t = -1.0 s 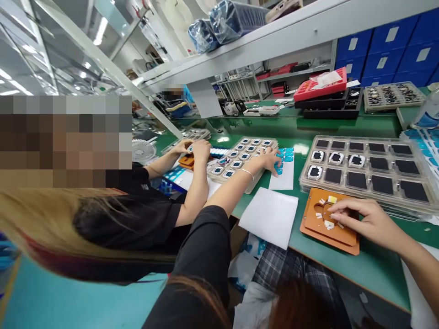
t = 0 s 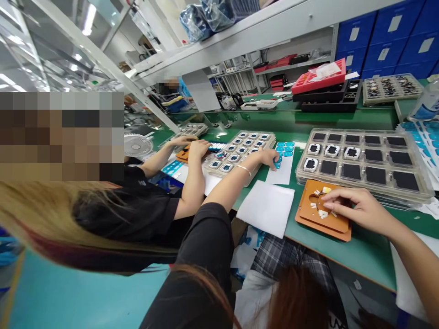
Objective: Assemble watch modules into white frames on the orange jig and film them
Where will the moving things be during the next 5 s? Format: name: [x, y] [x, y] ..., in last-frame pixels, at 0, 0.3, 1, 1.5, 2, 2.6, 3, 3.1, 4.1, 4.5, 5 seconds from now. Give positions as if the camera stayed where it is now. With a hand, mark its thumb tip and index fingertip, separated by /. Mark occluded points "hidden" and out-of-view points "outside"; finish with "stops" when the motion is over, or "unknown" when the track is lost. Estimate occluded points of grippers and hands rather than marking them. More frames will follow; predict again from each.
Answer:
white watch frame: [311, 164] [311, 164] [311, 164] [311, 164] [308, 165] [332, 193] [336, 195] [336, 195] [321, 197] stops
teal adhesive film: hidden [284, 157] [322, 205] [318, 206] [324, 206] [323, 207] [322, 202] [322, 201] [321, 197] stops
left hand: [277, 172]/[275, 163] [291, 163]/[291, 159] [315, 201]/[326, 203] [314, 202]/[323, 209] [315, 211]/[326, 212] [316, 214]/[324, 213] [318, 214]/[324, 212] [319, 212]/[323, 211] [319, 212]/[322, 193] stops
right hand: [325, 205]/[320, 202] [332, 200]/[325, 188] [347, 182]/[346, 181] [328, 177]/[324, 177] [311, 173]/[308, 173] [331, 181]/[336, 186] [338, 194]/[344, 191] [337, 202]/[341, 195] [324, 209]/[321, 199] [326, 210]/[324, 200] [325, 209]/[324, 204]

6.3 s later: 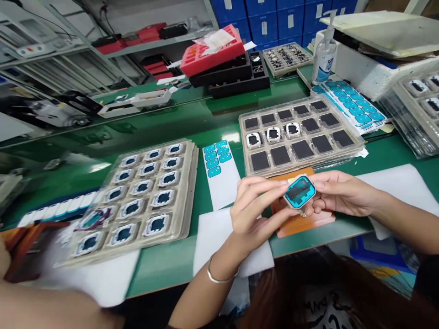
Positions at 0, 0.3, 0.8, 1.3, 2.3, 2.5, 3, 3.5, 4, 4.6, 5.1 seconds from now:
white watch frame: [300, 192] [300, 191] [262, 175] [227, 178] [211, 137] stops
white watch frame: [293, 130] [293, 130] [293, 130] [293, 130] [293, 130] [293, 130] [293, 130] [293, 129] [301, 145] [308, 181] [305, 185]
white backing sheet with teal films: [222, 174] [222, 174] [222, 174] [222, 174] [236, 171] [236, 169] [240, 169] [239, 167] [231, 171] stops
teal adhesive film: [300, 191] [300, 190] [261, 171] [227, 178] [211, 137] stops
teal adhesive film: hidden hidden hidden hidden hidden hidden hidden [232, 163] [290, 185] [301, 197] [298, 200]
left hand: [298, 209]/[291, 191] [297, 209]/[288, 181] [254, 184]/[257, 168] [223, 168]/[224, 176] [240, 186]/[230, 173] [237, 178]/[225, 174] [237, 164]/[229, 164] [230, 165]/[228, 160] [281, 189]/[288, 193] [307, 220]/[304, 207] [307, 219]/[295, 199]
right hand: [313, 186]/[296, 195] [320, 191]/[303, 202] [320, 190]/[291, 183] [321, 192]/[298, 182] [318, 217]/[305, 222] [318, 219]/[305, 224] [338, 207]/[324, 208] [297, 139]/[292, 129] [299, 143]/[294, 140] [313, 196]/[309, 189] [313, 196]/[308, 191]

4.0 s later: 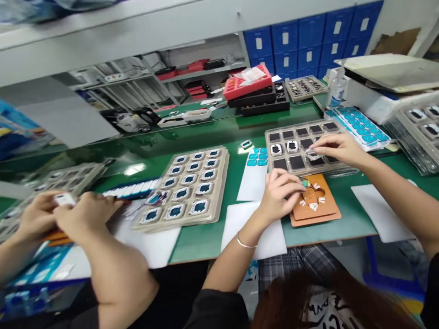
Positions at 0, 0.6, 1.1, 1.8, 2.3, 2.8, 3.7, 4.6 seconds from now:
white watch frame: [313, 154] [320, 179] [317, 181] [309, 188] [310, 187] [313, 187] [307, 181] [249, 158]
teal adhesive film: [304, 184] [321, 186] [314, 185] [309, 183] [311, 183] [315, 184] [310, 179] [249, 158]
left hand: [297, 186]/[302, 190] [316, 212]/[314, 203] [316, 211]/[308, 196] [311, 205]/[305, 187] [310, 204]/[305, 186] [314, 205]/[310, 183] [309, 203]/[299, 185] [259, 192]/[253, 176]
right hand: [312, 152]/[309, 151] [322, 193]/[319, 190] [322, 194]/[318, 191] [316, 202]/[312, 197] [315, 200]/[311, 194] [315, 202]/[313, 192] [318, 199]/[313, 191] [318, 191]/[314, 185]

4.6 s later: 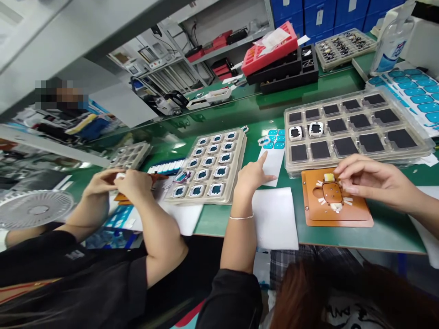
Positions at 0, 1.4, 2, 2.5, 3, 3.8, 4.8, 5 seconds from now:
white watch frame: [264, 141] [246, 118] stops
white watch frame: [316, 129] [316, 129] [318, 129] [319, 133] [353, 182] [354, 187] [336, 188] [334, 188]
teal adhesive film: [264, 141] [246, 118] stops
teal adhesive film: hidden [267, 149] [268, 149] [268, 149] [268, 149] [325, 182] [337, 188] [334, 188]
left hand: [274, 178]/[268, 161] [268, 149]/[262, 147] [280, 149]/[269, 150] [274, 148]/[266, 149] [272, 151]/[265, 148] [314, 184]/[318, 187] [334, 208]/[327, 178] [333, 207]/[328, 177]
right hand: [346, 190]/[341, 183] [345, 197]/[345, 198] [321, 141]/[317, 136] [317, 137]/[314, 133] [367, 187]/[356, 181] [362, 197]/[363, 194] [344, 202]/[342, 189] [341, 201]/[338, 190]

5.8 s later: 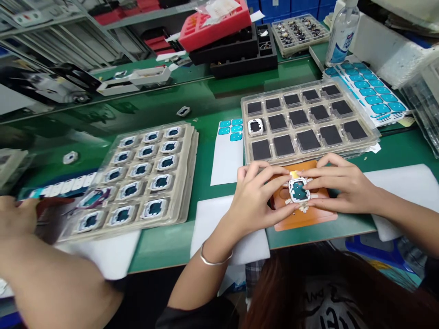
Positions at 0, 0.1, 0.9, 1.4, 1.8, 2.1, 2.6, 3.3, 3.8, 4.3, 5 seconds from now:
white watch frame: [299, 190] [298, 190] [308, 198] [234, 154] [224, 163] [222, 158] [216, 126] [219, 153] [200, 138] [189, 122] [189, 122]
white backing sheet with teal films: [228, 152] [228, 152] [228, 152] [228, 152] [228, 152] [221, 151] [217, 125] [230, 158] [230, 156] [230, 156] [221, 153]
teal adhesive film: [299, 190] [298, 190] [307, 198] [234, 152] [224, 163] [222, 158] [216, 125] [219, 153] [201, 138] [191, 121] [191, 121]
left hand: [298, 205]/[295, 179] [298, 205]/[295, 179] [312, 223]/[312, 178] [248, 162]/[229, 144] [225, 171]/[225, 155] [239, 182]/[226, 167] [239, 153]/[225, 142] [240, 176]/[225, 157] [223, 152]/[215, 153] [228, 146]/[199, 131] [242, 146]/[229, 143]
right hand: [308, 203]/[303, 192] [307, 202]/[303, 192] [309, 213]/[310, 185] [313, 208]/[305, 175] [314, 203]/[304, 180] [313, 203]/[302, 188] [312, 202]/[303, 194] [312, 202]/[306, 202] stops

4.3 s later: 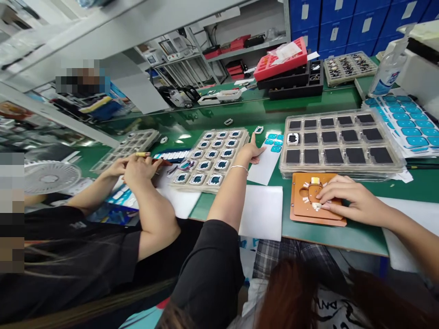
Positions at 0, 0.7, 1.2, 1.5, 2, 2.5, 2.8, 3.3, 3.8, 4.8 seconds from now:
white watch frame: [293, 139] [293, 139] [293, 139] [292, 138] [310, 139] [329, 169] [326, 178] [321, 177] [328, 181] [315, 190]
white backing sheet with teal films: [267, 157] [261, 154] [257, 159] stops
teal adhesive film: hidden [268, 146] [265, 145] [314, 187] [317, 193] [317, 192] [317, 193] [316, 195] [316, 194] [315, 191]
left hand: [267, 151]/[250, 136] [278, 152]/[268, 148] [273, 145]/[273, 138] [311, 193]/[320, 193] [315, 206]/[317, 200] [314, 210]/[315, 201] [313, 208]/[316, 199] [313, 208]/[315, 200] [312, 208]/[316, 201] [315, 202]/[312, 179]
right hand: [324, 206]/[319, 207] [324, 204]/[321, 206] [321, 175]/[317, 174] [297, 146]/[293, 144] [312, 143]/[313, 130] [336, 181]/[335, 173] [330, 190]/[322, 188] [324, 190]/[319, 185] [328, 189]/[329, 184] [320, 200]/[319, 194]

